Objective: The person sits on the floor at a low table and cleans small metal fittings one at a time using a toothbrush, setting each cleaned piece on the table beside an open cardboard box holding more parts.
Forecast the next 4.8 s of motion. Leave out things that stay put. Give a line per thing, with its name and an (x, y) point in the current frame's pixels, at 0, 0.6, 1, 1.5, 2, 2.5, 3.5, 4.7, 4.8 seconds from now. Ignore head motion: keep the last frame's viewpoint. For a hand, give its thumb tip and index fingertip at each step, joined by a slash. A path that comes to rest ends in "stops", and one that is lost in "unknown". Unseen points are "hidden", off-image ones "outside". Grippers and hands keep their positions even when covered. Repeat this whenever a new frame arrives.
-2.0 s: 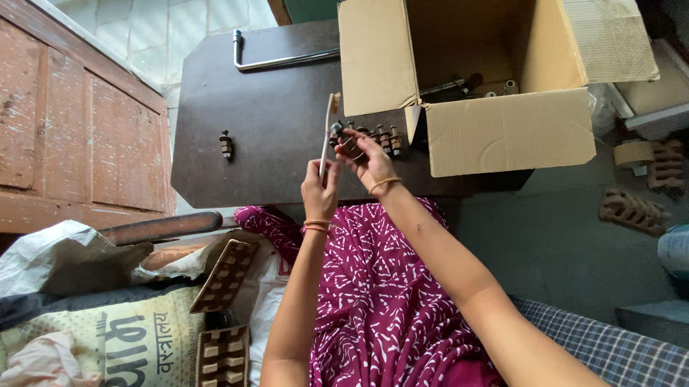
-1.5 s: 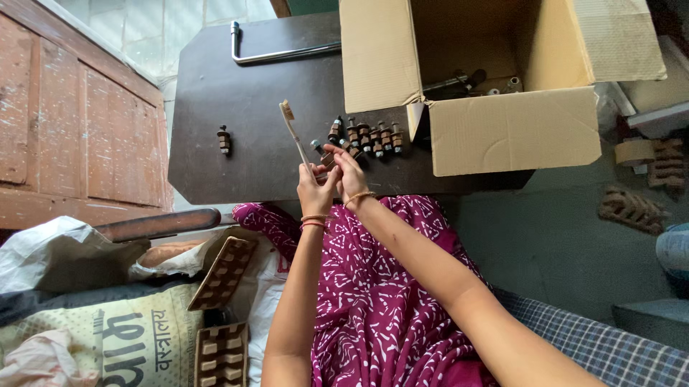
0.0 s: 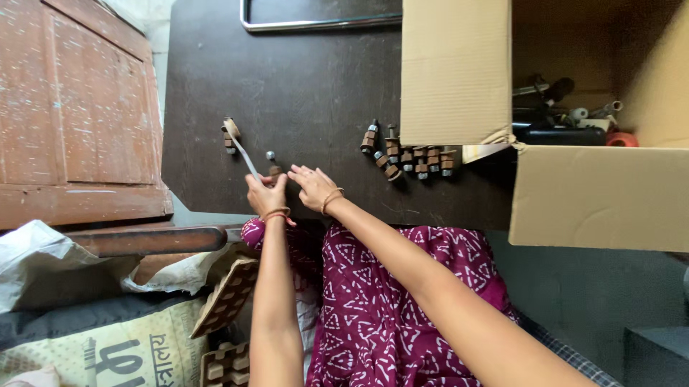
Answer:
white and lilac toothbrush: (247, 158) (227, 114) (222, 107) (248, 109) (314, 136) (326, 144) (307, 146) (323, 145) (324, 144)
rusty bolt with nuts: (273, 168) (241, 131) (235, 121) (229, 146) stops
rusty bolt with nuts and washer: (369, 137) (369, 137) (369, 137) (369, 137) (353, 137) (340, 137) (325, 145) (318, 124) (320, 123)
left hand: (284, 173)/(263, 179) (256, 142)/(232, 143) (257, 136)/(228, 137) (280, 138)/(255, 138) (326, 159)/(313, 165) (331, 166)/(318, 170) (307, 165)/(304, 160) (319, 166)/(313, 149) (320, 167)/(315, 150)
right hand: (303, 191)/(290, 173) (314, 186)/(298, 175) (311, 178)/(297, 170) (318, 177)/(305, 167) (355, 139)/(352, 125) (358, 143)/(342, 137) (342, 149)/(334, 143) (349, 115)/(340, 114) (350, 115)/(342, 114)

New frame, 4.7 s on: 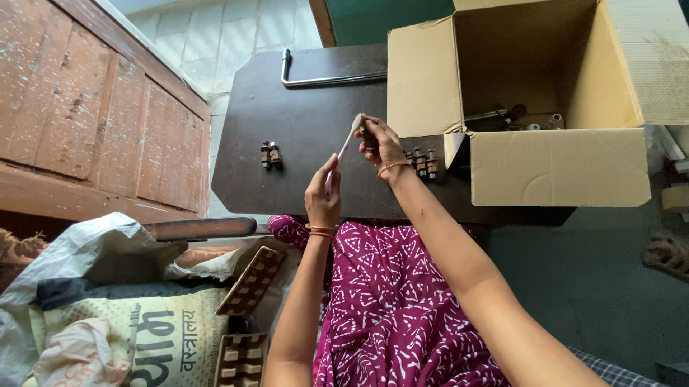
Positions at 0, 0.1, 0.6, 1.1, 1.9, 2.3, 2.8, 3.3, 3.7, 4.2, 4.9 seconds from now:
white and lilac toothbrush: (342, 149) (343, 149) (336, 147) (335, 144) (334, 152) (336, 152) (334, 147) (332, 145) (330, 149) (337, 138) (328, 145)
left hand: (337, 171)/(333, 154) (338, 171)/(334, 154) (332, 170)/(328, 154) (329, 168)/(325, 152) (328, 174)/(325, 157) (329, 173)/(325, 155) (326, 170)/(323, 152) (324, 168)/(322, 150) (322, 172)/(319, 155) (329, 163)/(326, 146) (321, 169)/(318, 153)
right hand: (369, 121)/(360, 120) (370, 121)/(361, 119) (365, 125)/(358, 120) (358, 127)/(354, 120) (353, 130)/(351, 124) (353, 130)/(352, 124) (352, 124)/(351, 117) (351, 126)/(350, 123) (368, 117)/(356, 117) (363, 117)/(349, 120) (361, 121)/(348, 121)

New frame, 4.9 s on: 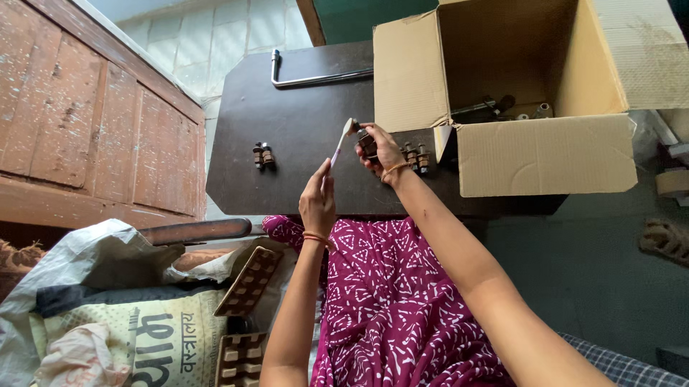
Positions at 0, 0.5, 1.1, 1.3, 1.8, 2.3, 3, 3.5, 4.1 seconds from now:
right hand: (370, 128)/(357, 128) (370, 127)/(359, 129) (366, 133)/(356, 134) (367, 133)/(358, 134) (367, 136)/(350, 139) (372, 135)/(355, 137) (375, 134)/(362, 133) (361, 144)/(360, 131) (360, 149)/(372, 117)

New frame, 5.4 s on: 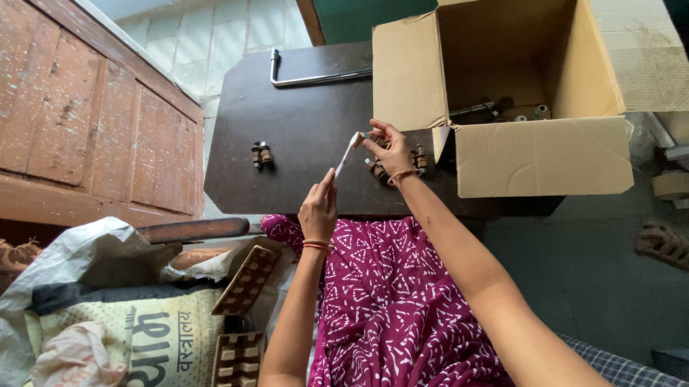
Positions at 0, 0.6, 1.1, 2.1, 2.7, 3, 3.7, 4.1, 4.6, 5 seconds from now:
white and lilac toothbrush: (341, 163) (346, 158) (348, 160) (343, 159) (347, 146) (349, 146) (331, 143) (323, 143) (329, 146) (335, 145)
rusty bolt with nuts and washer: (376, 139) (375, 145) (374, 143) (374, 151) (369, 153) (359, 163) (354, 161) (351, 160) (352, 162) (356, 157)
left hand: (334, 185)/(331, 166) (335, 180)/(334, 162) (338, 183)/(336, 164) (334, 182)/(332, 165) (355, 177)/(343, 158) (356, 173)/(352, 158) (344, 168)/(343, 162) (337, 167)/(340, 163) (336, 166)/(348, 165) (339, 166)/(349, 161)
right hand: (364, 143)/(370, 122) (381, 131)/(371, 135) (380, 128)/(368, 136) (379, 132)/(366, 138) (356, 161)/(359, 154) (354, 164)/(358, 161) (362, 164)/(358, 149) (363, 163)/(356, 146) (361, 162)/(359, 151) (359, 154)/(361, 145)

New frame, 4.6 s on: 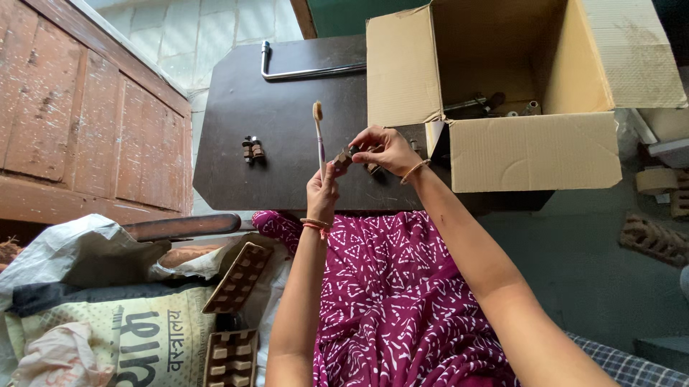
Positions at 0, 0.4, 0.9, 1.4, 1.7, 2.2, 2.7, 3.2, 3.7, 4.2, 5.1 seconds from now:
white and lilac toothbrush: (321, 143) (327, 141) (333, 141) (328, 142) (331, 139) (343, 161) (343, 162) (341, 160) (340, 161) (332, 163) (343, 160)
rusty bolt with nuts and washer: (344, 159) (349, 153) (353, 151) (353, 144) (354, 139) (368, 134) (364, 135) (361, 136) (356, 140) (364, 133) (365, 129)
left hand: (329, 163)/(340, 162) (331, 163)/(342, 158) (347, 168)/(349, 162) (343, 165)/(347, 160) (347, 164)/(349, 161) (333, 179)/(333, 169) (331, 178)/(331, 166) (332, 175)/(331, 163) (330, 177)/(329, 165) (321, 179)/(319, 167) (333, 176)/(331, 163)
right hand: (353, 159)/(352, 147) (351, 151)/(354, 141) (356, 132)/(357, 131) (347, 152)/(344, 142) (353, 142)/(349, 137) (378, 126)/(363, 137) (376, 134)/(364, 129) (372, 133)/(362, 126) (366, 138)/(357, 128) (375, 131)/(363, 122) (380, 127)/(358, 129)

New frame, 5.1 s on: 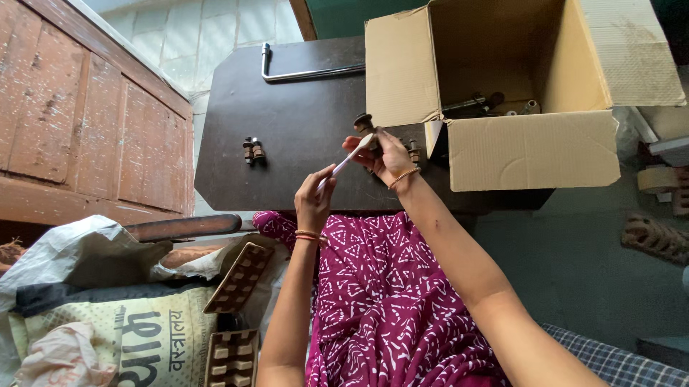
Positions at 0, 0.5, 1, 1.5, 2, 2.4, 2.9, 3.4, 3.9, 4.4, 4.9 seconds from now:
white and lilac toothbrush: (344, 161) (343, 165) (345, 163) (326, 132) (336, 126) (342, 126) (341, 127) (343, 163) (338, 167) (339, 161) (340, 161)
rusty bolt with nuts and washer: (367, 131) (369, 131) (370, 129) (358, 147) (351, 156) (350, 163) (352, 155) (368, 143) (370, 140) (367, 141) (364, 143)
left hand: (335, 178)/(333, 165) (333, 180)/(331, 168) (334, 180)/(332, 168) (330, 154)/(328, 147) (344, 157)/(338, 144) (348, 159)/(336, 150) (328, 145)/(328, 141) (329, 177)/(330, 164) stops
right hand: (382, 128)/(360, 131) (383, 126)/(360, 129) (385, 125)/(363, 128) (368, 135)/(347, 141) (362, 146)/(347, 159) (360, 150)/(352, 162) (359, 152)/(354, 158) (378, 141)/(365, 146) (380, 140)/(369, 145) (376, 142)/(370, 144) (370, 146)/(368, 142)

